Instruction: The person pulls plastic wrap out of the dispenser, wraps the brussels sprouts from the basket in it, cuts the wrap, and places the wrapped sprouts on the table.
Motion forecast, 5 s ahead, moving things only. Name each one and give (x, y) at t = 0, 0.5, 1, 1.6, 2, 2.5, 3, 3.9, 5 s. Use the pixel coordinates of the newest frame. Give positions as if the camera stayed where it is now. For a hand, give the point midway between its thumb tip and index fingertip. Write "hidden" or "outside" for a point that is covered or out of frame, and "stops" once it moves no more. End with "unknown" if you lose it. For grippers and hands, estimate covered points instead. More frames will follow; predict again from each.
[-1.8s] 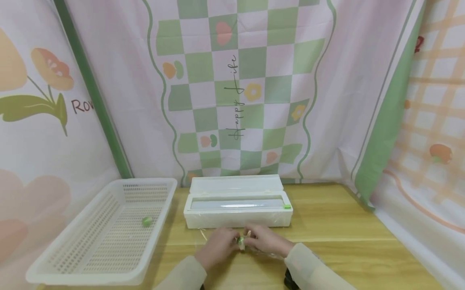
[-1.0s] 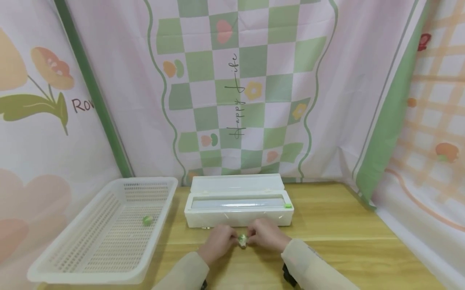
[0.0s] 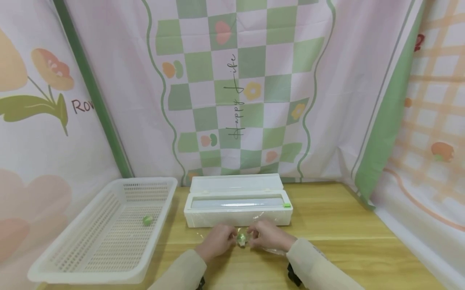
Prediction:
sheet of clear plastic wrap: (243, 234) (248, 235) (261, 243) stops
green slide cutter tab: (287, 205) (287, 205) (287, 205) (287, 205) (287, 205) (287, 206) (286, 206) (253, 207) (205, 208)
left hand: (246, 239) (249, 234) (259, 217) (283, 206) (293, 205) (297, 206) (294, 205) (262, 207) (214, 209)
right hand: (257, 240) (264, 231) (276, 209) (288, 201) (292, 203) stops

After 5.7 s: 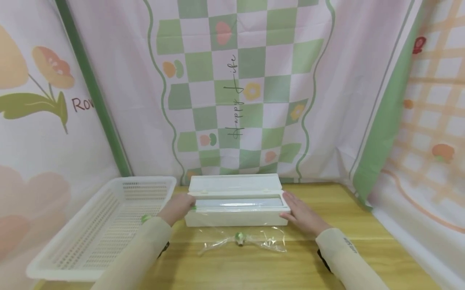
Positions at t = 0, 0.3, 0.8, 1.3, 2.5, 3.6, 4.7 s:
left hand: (202, 208) (198, 206) (198, 208) (203, 209) (206, 219) (205, 249) (206, 254)

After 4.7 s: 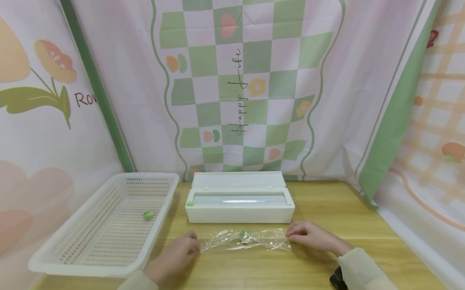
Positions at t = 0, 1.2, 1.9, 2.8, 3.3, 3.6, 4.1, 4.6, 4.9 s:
left hand: (208, 251) (251, 240) (251, 244) (251, 244) (251, 241) (253, 243) (251, 245) (247, 247) (248, 247)
right hand: (298, 237) (260, 229) (256, 240) (257, 244) (257, 244) (260, 245) (259, 247) stops

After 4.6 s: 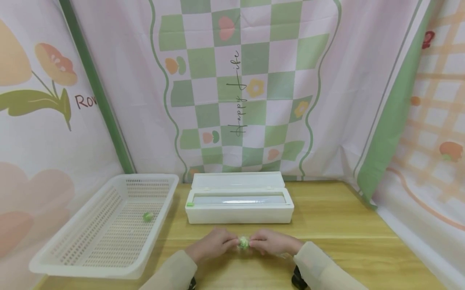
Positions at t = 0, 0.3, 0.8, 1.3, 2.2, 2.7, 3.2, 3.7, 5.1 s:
brussels sprout: (243, 242) (244, 242) (244, 242) (244, 237) (240, 233) (238, 233) (234, 231) (235, 232) (238, 237)
sheet of clear plastic wrap: (243, 243) (244, 243) (244, 243) (244, 238) (239, 231) (239, 234) (236, 234) (236, 233) (234, 229)
left hand: (247, 247) (247, 247) (251, 240) (247, 227) (248, 227) (246, 227) (243, 226) (243, 228) (246, 234)
right hand: (259, 248) (260, 249) (260, 248) (260, 244) (253, 244) (254, 242) (257, 237) (254, 244) (250, 228)

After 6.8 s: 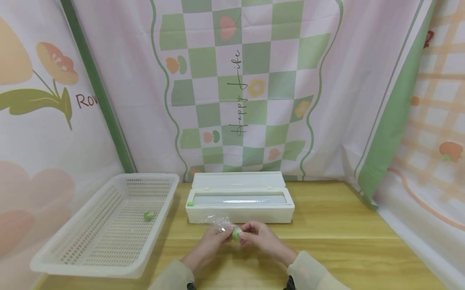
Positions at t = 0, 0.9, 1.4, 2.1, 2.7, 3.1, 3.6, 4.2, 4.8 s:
sheet of clear plastic wrap: (229, 228) (232, 226) (235, 228) (236, 226) (238, 228) (238, 230) (239, 227) (240, 228) (241, 232)
left hand: (245, 228) (251, 231) (251, 233) (248, 231) (249, 230) (249, 227) (253, 230) (252, 236) (250, 236)

